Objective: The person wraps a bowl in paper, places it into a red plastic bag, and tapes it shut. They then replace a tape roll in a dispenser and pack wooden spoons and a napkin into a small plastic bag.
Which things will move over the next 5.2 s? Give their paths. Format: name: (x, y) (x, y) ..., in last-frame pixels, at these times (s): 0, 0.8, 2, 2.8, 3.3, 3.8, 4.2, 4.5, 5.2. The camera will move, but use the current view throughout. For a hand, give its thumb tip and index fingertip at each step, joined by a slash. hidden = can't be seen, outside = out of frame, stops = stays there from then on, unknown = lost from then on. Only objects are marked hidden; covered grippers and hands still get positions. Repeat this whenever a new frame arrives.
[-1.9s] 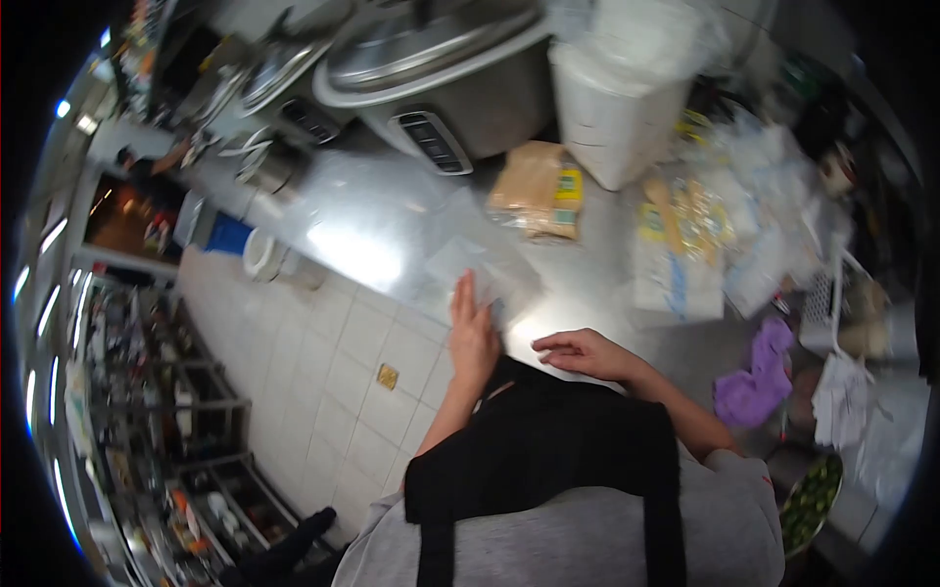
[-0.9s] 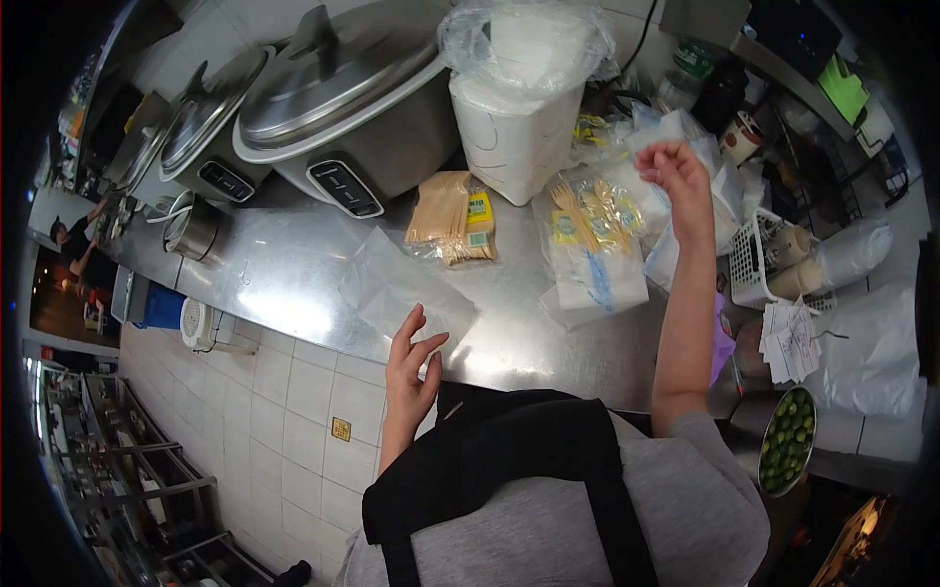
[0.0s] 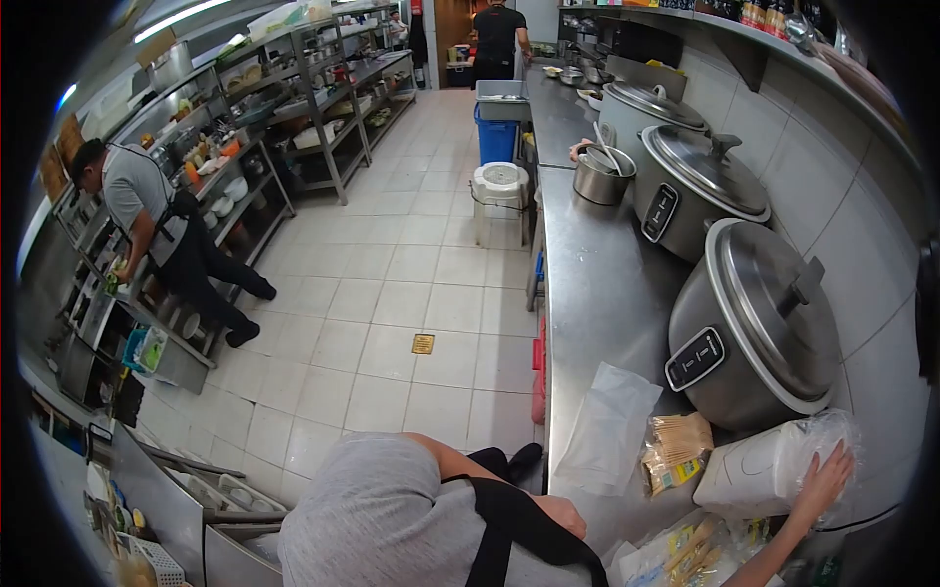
left hand: (564, 546)/(569, 538) (560, 550)/(571, 539) (316, 500)/(314, 496) (366, 489)/(374, 480) (366, 476)/(371, 471) (393, 477)/(394, 472) (398, 481)/(395, 477) (396, 457)/(399, 464) (447, 481)/(452, 475)

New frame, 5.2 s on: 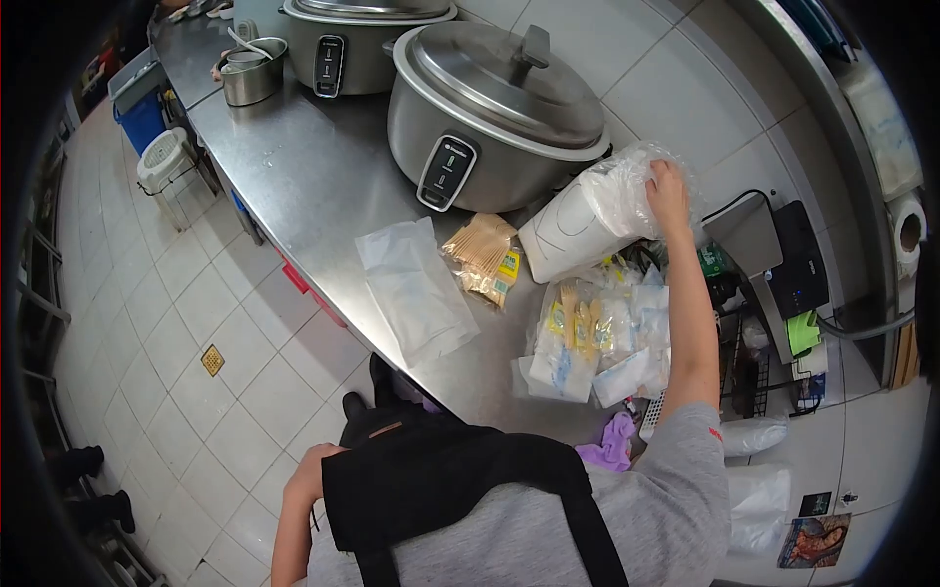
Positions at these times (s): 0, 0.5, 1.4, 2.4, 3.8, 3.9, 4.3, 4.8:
small clear plastic bag: (414, 289) (414, 289) (414, 289) (414, 289) (432, 318) (432, 318) (426, 323) (427, 325)
white folded napkin: hidden hidden (730, 243) (518, 308) (400, 309) stops
left hand: (356, 472)/(352, 462) (382, 477)/(378, 466) (376, 420)/(370, 416) (450, 363)/(462, 348) (478, 399)/(506, 373) (478, 392)/(497, 371) (405, 340)/(407, 315) (406, 342)/(408, 320)
right hand: (652, 180)/(654, 163) (645, 178)/(652, 167) (729, 244)/(766, 259) (534, 345)/(533, 315) (416, 327)/(411, 301) (423, 331)/(422, 301) (422, 331)/(426, 295) (439, 341)/(433, 320)

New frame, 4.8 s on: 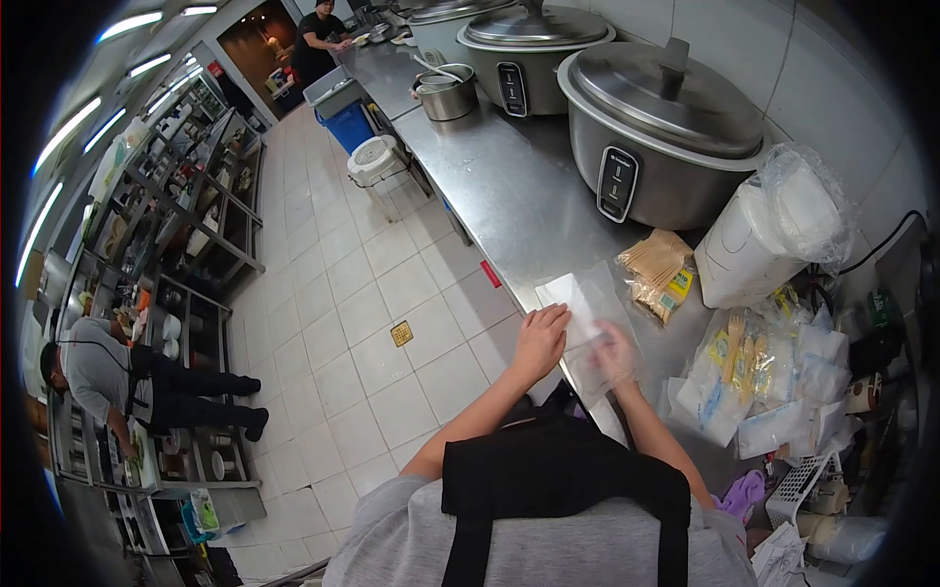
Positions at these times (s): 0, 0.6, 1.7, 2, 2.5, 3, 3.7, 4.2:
small clear plastic bag: (590, 327) (586, 319) (576, 310) (593, 321) (583, 314) stops
white folded napkin: (567, 307) (560, 302) (548, 291) (551, 293) stops
left hand: (563, 333)/(568, 313) (571, 349)/(579, 321) (578, 327)/(577, 292) (578, 324)/(578, 291) (533, 357)/(521, 331) (456, 466)/(452, 467) (494, 432)/(492, 429) (486, 430)/(483, 425)
right hand: (595, 341)/(595, 321) (587, 338)/(587, 323) (603, 330)/(602, 314) (642, 362)/(637, 351) (638, 351)/(631, 348) (637, 344)/(631, 345) (634, 344)/(627, 345) (624, 367)/(625, 354)

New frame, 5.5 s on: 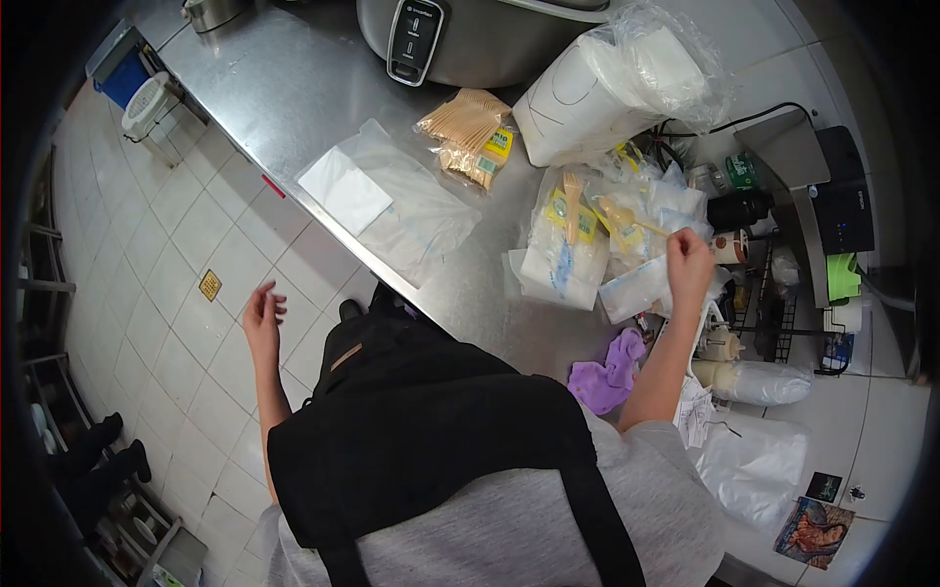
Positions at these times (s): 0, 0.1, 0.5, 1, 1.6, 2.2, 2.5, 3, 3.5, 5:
small clear plastic bag: (391, 201) (391, 201) (391, 201) (391, 201) (391, 201) (391, 201) (391, 201) (391, 201) (391, 201) (425, 225)
wooden spoon: (640, 223) (669, 222) (539, 256) (305, 329) (329, 314) (332, 312) (353, 277) (365, 266) (466, 220) (419, 246)
wooden fork: hidden hidden hidden (576, 208) (575, 207) (574, 222) (654, 243) (374, 272) (470, 226) (425, 250)
left hand: (270, 294)/(274, 281) (269, 270)/(276, 256) (392, 241)/(440, 237) (261, 294)/(311, 274) (313, 291)/(326, 268) (310, 284)/(326, 258) (319, 240)/(346, 219) (333, 213)/(354, 213) (444, 202)/(429, 178) (466, 216)/(464, 211)
right hand: (674, 237)/(675, 240) (700, 228)/(700, 228) (577, 276)/(581, 263) (590, 240)/(592, 234) (568, 245)/(574, 234) (585, 254)/(593, 255) (663, 260)/(663, 262) (413, 297)/(406, 299) (486, 263)/(470, 256) (451, 268)/(445, 268)

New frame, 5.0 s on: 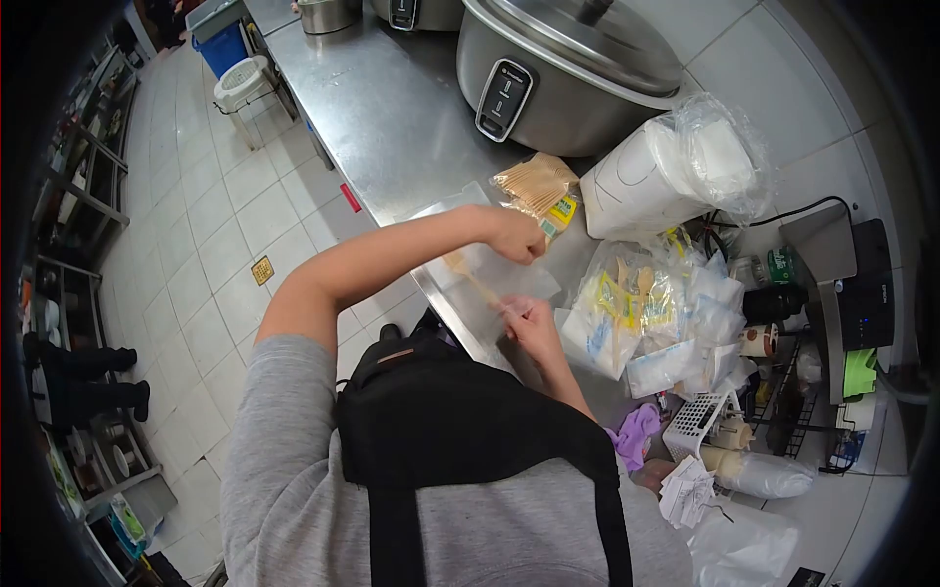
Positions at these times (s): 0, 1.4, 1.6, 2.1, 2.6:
small clear plastic bag: (485, 264) (457, 236) (473, 233) (470, 238) (480, 279)
white folded napkin: (439, 252) (431, 248) (443, 254) (436, 228) (451, 278)
wooden spoon: (476, 280) (451, 274) (463, 275) hidden hidden
left hand: (523, 263)/(522, 259) (352, 194)/(379, 204) (371, 206)/(397, 216) (396, 248)/(397, 248) (414, 268)/(415, 279)
right hand: (500, 306)/(494, 305) (603, 178)/(604, 188) (608, 176)/(608, 188) (571, 239)/(569, 246) (553, 265)/(551, 275)

